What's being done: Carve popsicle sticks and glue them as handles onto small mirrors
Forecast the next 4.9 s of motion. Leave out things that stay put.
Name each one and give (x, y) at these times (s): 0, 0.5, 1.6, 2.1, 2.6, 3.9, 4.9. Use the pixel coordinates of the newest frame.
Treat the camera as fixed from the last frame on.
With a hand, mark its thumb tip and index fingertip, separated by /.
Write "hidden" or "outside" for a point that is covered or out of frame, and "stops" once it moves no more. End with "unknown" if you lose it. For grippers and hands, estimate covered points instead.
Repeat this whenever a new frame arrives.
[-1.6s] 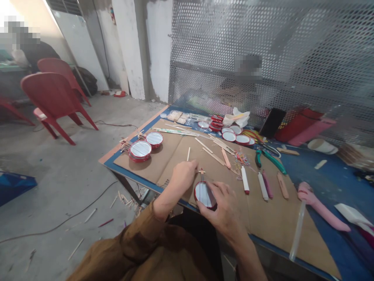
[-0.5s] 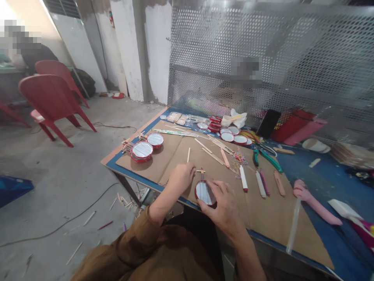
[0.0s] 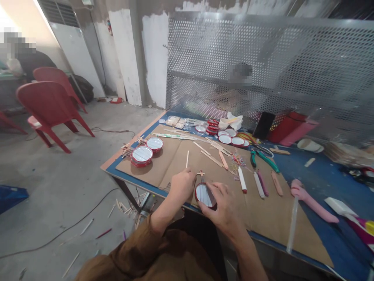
left hand: (195, 177)/(194, 181) (196, 177)/(195, 180) (187, 167)/(186, 169) (188, 167)/(189, 173) (192, 171)/(194, 173) (194, 176)/(200, 175) (196, 176)/(198, 178)

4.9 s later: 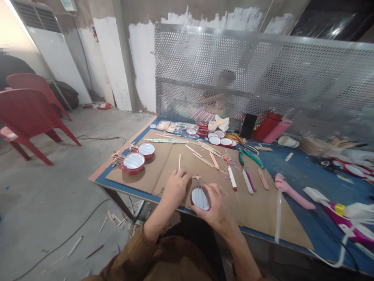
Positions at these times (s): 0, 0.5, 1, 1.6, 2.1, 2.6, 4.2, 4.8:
red-rimmed round mirror with stick handle: (200, 198) (200, 198) (200, 198) (201, 198) (201, 198) (205, 195) (133, 160) (133, 160)
left hand: (189, 179)/(191, 181) (189, 179)/(193, 179) (188, 179)/(192, 179) (187, 178)/(192, 170) stops
right hand: (195, 204)/(200, 188) (195, 205)/(201, 188) (194, 205)/(201, 189) (195, 204)/(201, 187) (195, 204)/(202, 186) (200, 199)/(205, 184) (152, 156)/(154, 142) (182, 164)/(180, 162)

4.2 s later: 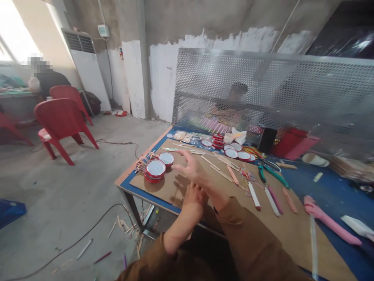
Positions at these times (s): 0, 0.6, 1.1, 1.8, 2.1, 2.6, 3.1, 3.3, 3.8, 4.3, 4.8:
red-rimmed round mirror: (231, 154) (231, 154) (231, 154) (231, 154) (231, 154) (231, 154) (231, 154) (231, 154) (239, 151) (213, 180) (216, 191)
thin wooden stick: hidden (199, 174) (197, 162) stops
right hand: (174, 166)/(175, 152) (200, 176)/(198, 173) (246, 181)/(244, 182) (232, 174)/(236, 175) (234, 171)/(237, 173) (235, 170)/(234, 176) (236, 161)/(235, 160) (233, 157)/(234, 155) (236, 153)/(236, 152) (215, 193)/(213, 193) (242, 178)/(242, 178)

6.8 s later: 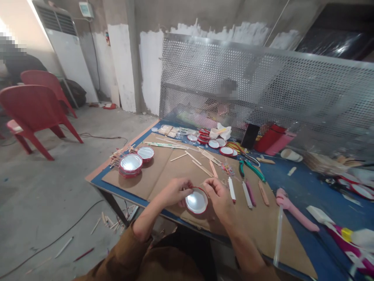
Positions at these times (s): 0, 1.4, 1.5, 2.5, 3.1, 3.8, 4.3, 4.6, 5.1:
red-rimmed round mirror: (196, 201) (194, 191) (193, 190) (192, 197) (190, 199) (188, 206) (187, 202) (188, 200) (187, 198)
left hand: (193, 192)/(193, 191) (185, 185)/(190, 180) (186, 184)/(189, 179) (188, 187)/(191, 183) (188, 187)/(189, 187) (189, 191)/(192, 193) (187, 186)/(189, 189) (186, 185)/(189, 187) (183, 183)/(187, 185)
right hand: (204, 184)/(203, 189) (190, 213)/(185, 205) (191, 216)/(187, 207) (194, 198)/(195, 202) (216, 189)/(215, 193) (196, 191)/(197, 195) (203, 193)/(203, 200) (197, 213)/(194, 217) (182, 218)/(179, 217)

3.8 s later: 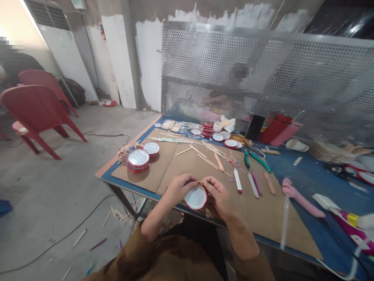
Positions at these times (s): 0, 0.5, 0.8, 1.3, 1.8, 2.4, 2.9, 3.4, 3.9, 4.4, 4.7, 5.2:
red-rimmed round mirror: (196, 197) (195, 193) (195, 191) (195, 189) (194, 188) (197, 191) (196, 196) (197, 198) stops
left hand: (196, 183)/(199, 185) (195, 179)/(196, 181) (193, 177)/(196, 179) (190, 175)/(194, 177) (190, 175)/(193, 176) (193, 179)/(197, 179) (195, 182)/(197, 180) (197, 184)/(198, 185) (199, 187)/(200, 189) (198, 186)/(200, 187) (196, 183)/(197, 185) (200, 182)/(199, 180)
right hand: (204, 183)/(205, 186) (211, 184)/(211, 191) (206, 203)/(203, 207) (191, 208)/(188, 207) (190, 208)/(186, 203) (207, 189)/(206, 183) (201, 186)/(202, 188) (201, 187)/(202, 181) (206, 184)/(205, 187) (206, 185)/(203, 188) (215, 180)/(210, 178) (202, 186)/(202, 183)

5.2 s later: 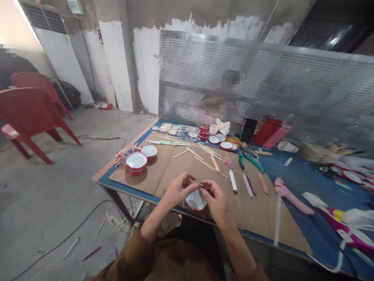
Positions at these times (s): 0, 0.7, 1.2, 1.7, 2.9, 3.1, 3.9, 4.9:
left hand: (197, 183)/(197, 181) (197, 184)/(198, 187) (196, 185)/(198, 179) (196, 188)/(198, 189) (190, 180)/(193, 182) (191, 180)/(193, 181) (194, 185)/(195, 184) (193, 187)/(195, 179)
right hand: (199, 187)/(199, 184) (221, 175)/(219, 178) (204, 182)/(205, 186) (199, 185)/(202, 190) (192, 207)/(191, 210) (195, 205)/(194, 208) (199, 188)/(197, 186) (205, 181)/(201, 176)

